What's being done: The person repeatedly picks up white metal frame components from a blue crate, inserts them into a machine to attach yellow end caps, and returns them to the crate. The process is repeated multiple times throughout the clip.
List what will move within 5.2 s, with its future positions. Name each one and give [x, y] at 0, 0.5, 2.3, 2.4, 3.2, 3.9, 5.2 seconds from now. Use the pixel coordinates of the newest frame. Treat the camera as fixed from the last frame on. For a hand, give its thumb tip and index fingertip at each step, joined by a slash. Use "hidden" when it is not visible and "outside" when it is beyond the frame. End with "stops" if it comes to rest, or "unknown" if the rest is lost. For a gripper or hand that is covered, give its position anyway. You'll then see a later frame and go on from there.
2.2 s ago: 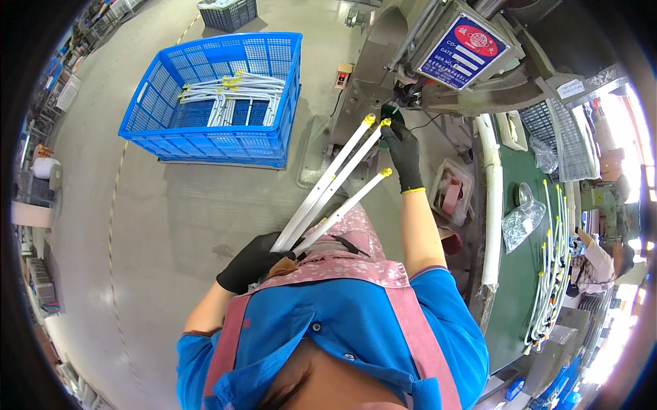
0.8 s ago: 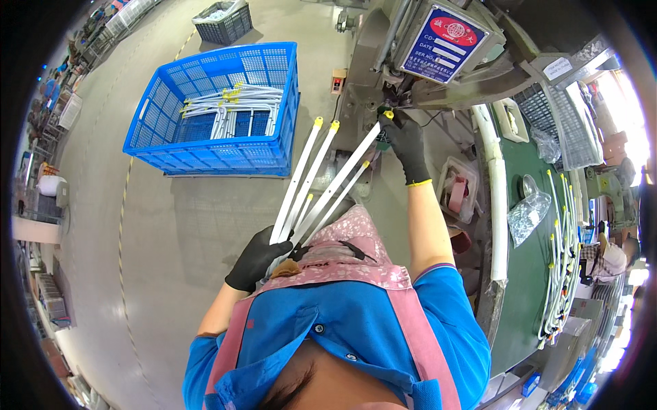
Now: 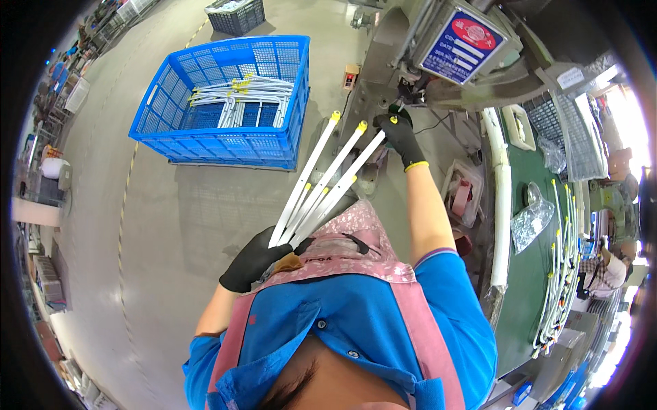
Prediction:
bundle of white U-shaped frames with yellow caps: [318, 190] [315, 187] [352, 402] outside [351, 400] [351, 400] hidden
left hand: [290, 248]/[296, 236] [289, 243]/[291, 233] outside outside [369, 407]/[371, 408] [355, 362]/[355, 361] [306, 334]/[310, 336]
right hand: [379, 122]/[377, 122] [390, 144]/[386, 146] [363, 385]/[354, 388] [359, 398]/[351, 400] outside outside [275, 234]/[273, 231]

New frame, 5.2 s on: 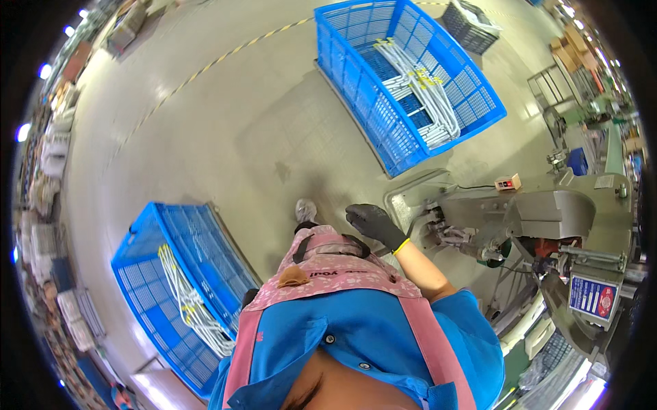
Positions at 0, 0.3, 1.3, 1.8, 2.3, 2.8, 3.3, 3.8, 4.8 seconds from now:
bundle of white U-shaped frames with yellow caps: hidden hidden [445, 137] [445, 137] [440, 142] [443, 136] [442, 138] [445, 141] [458, 118]
left hand: [262, 287]/[263, 291] [257, 234]/[254, 235] [407, 141]/[406, 141] [406, 174]/[407, 165] [399, 178]/[399, 170] [401, 175]/[403, 166] [404, 175]/[402, 173] [406, 177]/[407, 172] [426, 159]/[426, 159]
right hand: [349, 218]/[349, 212] [384, 187]/[387, 187] [440, 154]/[447, 163] stops

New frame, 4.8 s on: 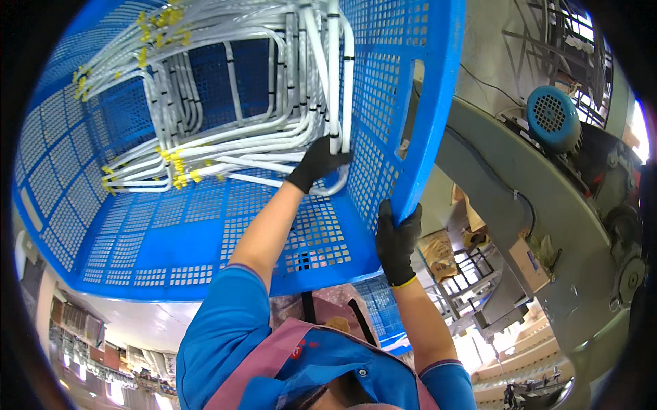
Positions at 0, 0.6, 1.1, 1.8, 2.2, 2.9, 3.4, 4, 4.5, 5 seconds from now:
bundle of white U-shaped frames with yellow caps: [334, 92] hidden outside outside outside [438, 407] [451, 395] [449, 378] [446, 378] [443, 378]
left hand: [350, 159]/[347, 147] outside/[160, 395] outside outside/[370, 406] [341, 391]/[339, 378] [418, 388]/[418, 377] [411, 386]/[407, 375] [417, 387]/[417, 376] [411, 380]/[412, 369] [411, 383]/[413, 376]
right hand: [383, 204]/[400, 197] [371, 176]/[390, 168] outside outside outside [418, 382]/[409, 380] [463, 369]/[460, 363] [505, 352]/[511, 349] [504, 360]/[511, 347] [500, 343]/[502, 326]

